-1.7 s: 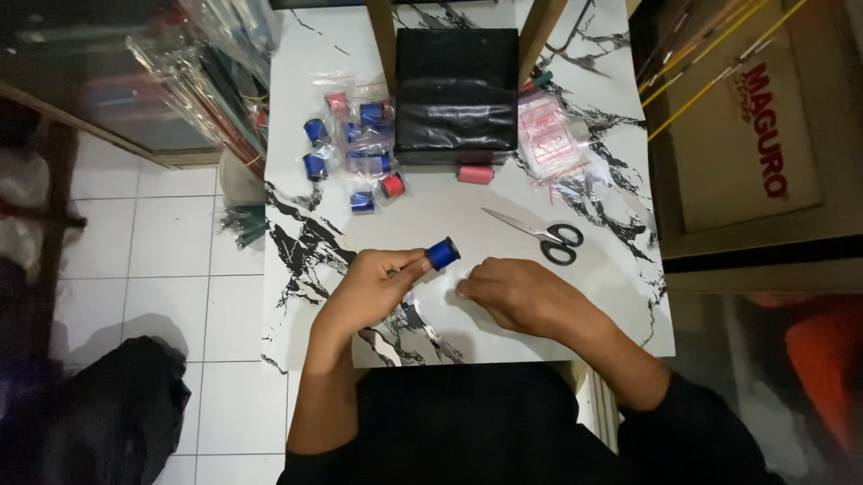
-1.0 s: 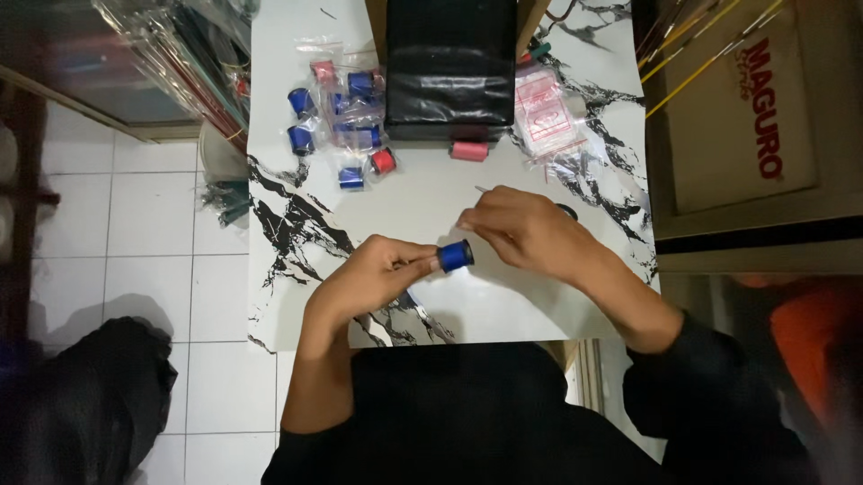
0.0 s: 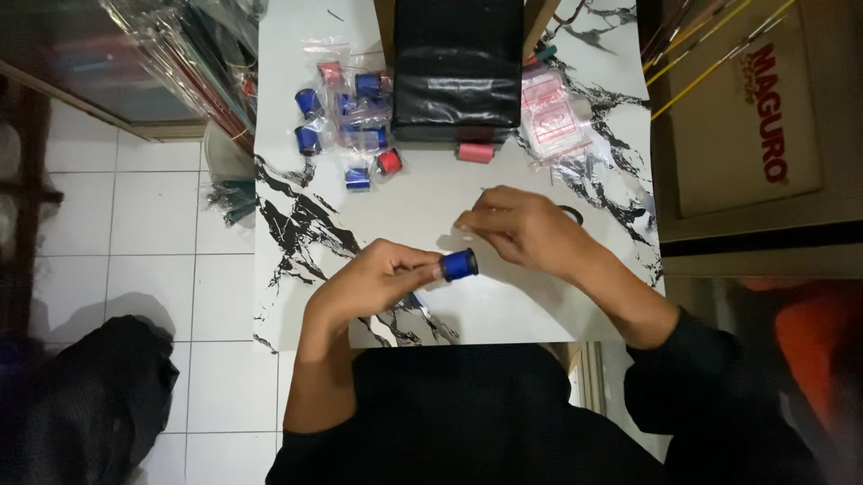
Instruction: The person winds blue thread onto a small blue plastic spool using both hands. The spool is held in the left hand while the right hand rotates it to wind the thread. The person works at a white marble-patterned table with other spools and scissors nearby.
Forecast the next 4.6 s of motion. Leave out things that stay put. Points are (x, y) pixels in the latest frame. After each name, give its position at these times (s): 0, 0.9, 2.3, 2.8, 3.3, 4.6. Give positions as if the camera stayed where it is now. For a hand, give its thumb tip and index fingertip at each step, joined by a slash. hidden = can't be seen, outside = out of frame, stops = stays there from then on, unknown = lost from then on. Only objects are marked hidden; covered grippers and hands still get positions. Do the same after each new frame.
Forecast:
small blue thread spool: (460, 264) (453, 253) (451, 251) (452, 237) (450, 239) (470, 274)
left hand: (432, 272)/(447, 264) (430, 264)/(444, 254) (429, 264)/(441, 257) (436, 253)/(442, 247) (428, 254)/(440, 242) (438, 277)/(458, 264)
right hand: (478, 227)/(460, 231) (483, 233)/(461, 234) (473, 277)/(465, 284) (480, 263)/(472, 263) (479, 278)/(471, 278) (483, 222)/(467, 219)

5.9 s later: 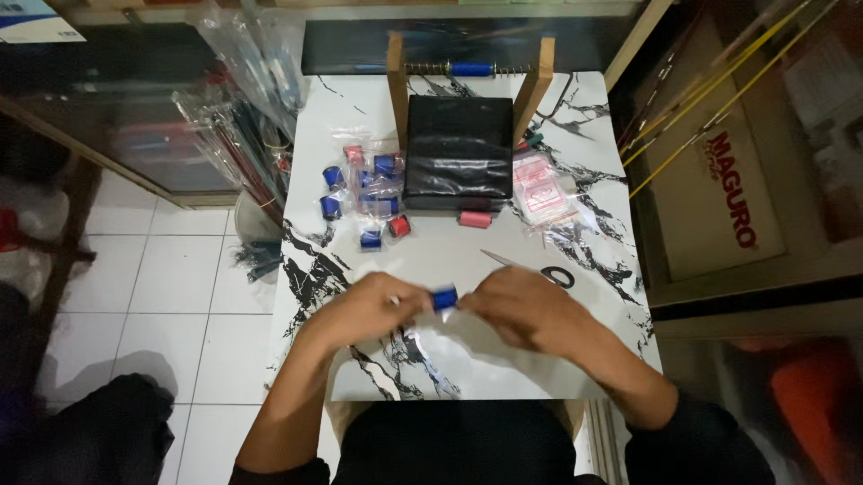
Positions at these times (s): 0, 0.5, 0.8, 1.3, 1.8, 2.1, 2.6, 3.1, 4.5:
small blue thread spool: (444, 298) (443, 305) (446, 293) (447, 290) (457, 307) (449, 322) (446, 318) (439, 310) (434, 287)
left hand: (422, 306)/(431, 299) (421, 308)/(433, 301) (420, 303)/(433, 294) (419, 304)/(435, 299) (427, 314)/(440, 315) (423, 327)/(430, 326) (426, 322)/(437, 325) (416, 320)/(425, 319) (412, 300)/(420, 290)
right hand: (485, 314)/(463, 311) (476, 310)/(461, 316) (483, 313)/(462, 310) (482, 305)/(462, 298) (468, 296)/(456, 296) (476, 305)/(465, 310) (470, 313)/(454, 318) (472, 320)/(459, 325) (451, 331)/(445, 329)

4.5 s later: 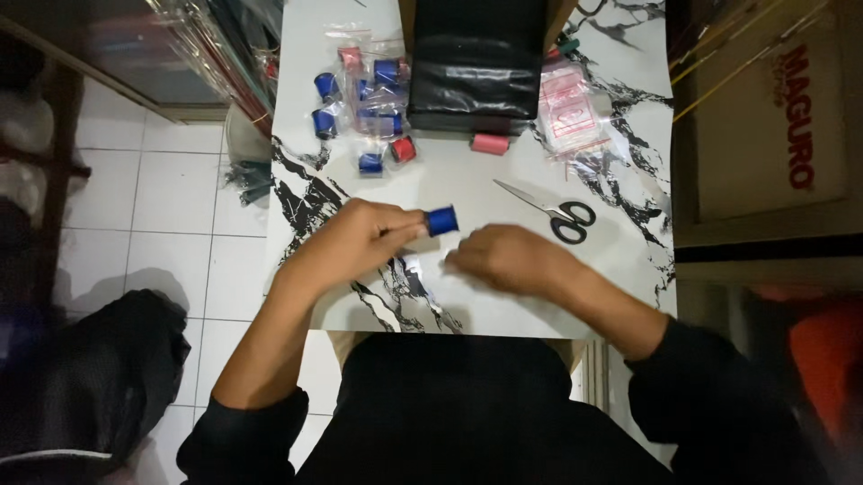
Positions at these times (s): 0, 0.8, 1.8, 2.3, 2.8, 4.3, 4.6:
small blue thread spool: (441, 221) (460, 247) (454, 238) (445, 227) (439, 222) (453, 240) (459, 269)
left hand: (417, 234)/(426, 224) (433, 255)/(448, 249) (427, 244)/(442, 239) (414, 237)/(426, 231) (410, 231)/(426, 220) (427, 248)/(443, 235) (430, 278)/(447, 266)
right hand: (458, 268)/(452, 266) (461, 206)/(467, 213) (473, 256)/(468, 261) (464, 268)/(456, 271) (455, 277)/(452, 279) (476, 264)/(471, 262) (499, 237)/(476, 236)

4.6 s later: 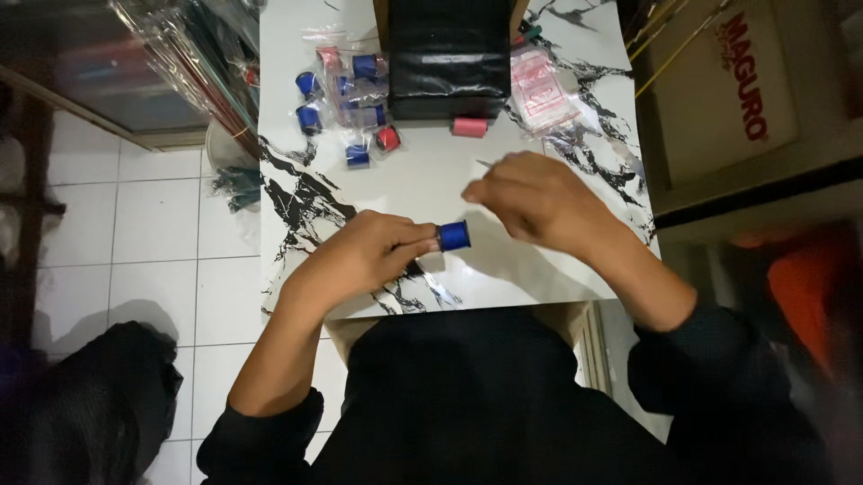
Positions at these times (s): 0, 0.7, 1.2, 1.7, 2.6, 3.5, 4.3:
small blue thread spool: (453, 236) (459, 232) (488, 223) (495, 235) (498, 201) (516, 168) (533, 219)
left hand: (427, 246)/(441, 235) (434, 241)/(451, 232) (461, 229)/(483, 221) (467, 236)/(487, 232) (478, 208)/(490, 205) (502, 180)/(508, 172) (513, 228)/(523, 221)
right hand: (489, 198)/(467, 198) (485, 211)/(461, 213) (499, 171)/(489, 170) (500, 161)/(492, 160) (532, 196)/(524, 205) (535, 213)/(536, 215) (554, 186)/(538, 185)

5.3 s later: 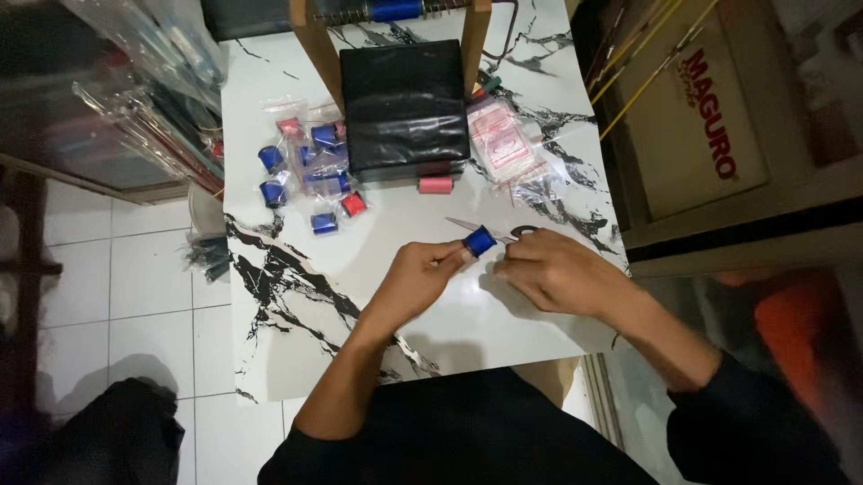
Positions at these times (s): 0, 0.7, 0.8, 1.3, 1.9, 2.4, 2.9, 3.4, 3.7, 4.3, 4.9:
small blue thread spool: (479, 242) (493, 235) (505, 256) (516, 263) (537, 284) (498, 238) (495, 239) (492, 238) (512, 297) (433, 310) (418, 301)
left hand: (466, 255)/(474, 247) (480, 249)/(486, 240) (490, 265)/(497, 258) (494, 276)/(502, 268) (520, 293)/(528, 280) (488, 250)/(494, 240) (484, 252)/(489, 241) (482, 253)/(488, 239) (489, 304)/(506, 295) (408, 317)/(420, 312) (394, 312)/(406, 307)
right hand: (508, 278)/(501, 278) (527, 270)/(509, 268) (528, 255)/(509, 251) (540, 246)/(522, 239) (557, 233)/(549, 231) (536, 260)/(525, 258) (536, 270)/(510, 260) (525, 269)/(512, 267) (519, 246)/(504, 244) (441, 260)/(426, 259) (425, 276)/(407, 277)

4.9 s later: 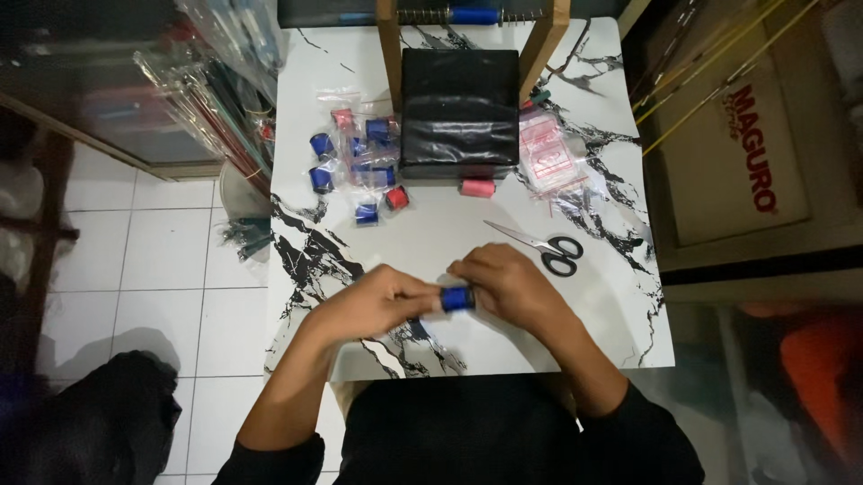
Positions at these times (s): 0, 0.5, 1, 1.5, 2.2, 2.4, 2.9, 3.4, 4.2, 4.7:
small blue thread spool: (457, 298) (465, 298) (473, 296) (533, 288) (582, 284) (590, 278) (578, 255) (600, 297) (595, 291) (577, 267)
left hand: (434, 305)/(443, 302) (439, 303)/(450, 299) (452, 304)/(463, 292) (512, 295)/(527, 285) (563, 292)/(572, 281) (574, 286)/(584, 274) (565, 263)/(570, 256) (579, 304)/(592, 293) (574, 299)/(586, 294) (558, 277)/(564, 277)
right hand: (466, 274)/(449, 273) (470, 266)/(460, 271) (498, 258)/(478, 256) (574, 276)/(553, 267) (614, 278)/(607, 265) (608, 272)/(593, 257) (607, 283)/(607, 282) (607, 274)/(594, 271) (612, 262)/(612, 259) (614, 283)/(611, 275)

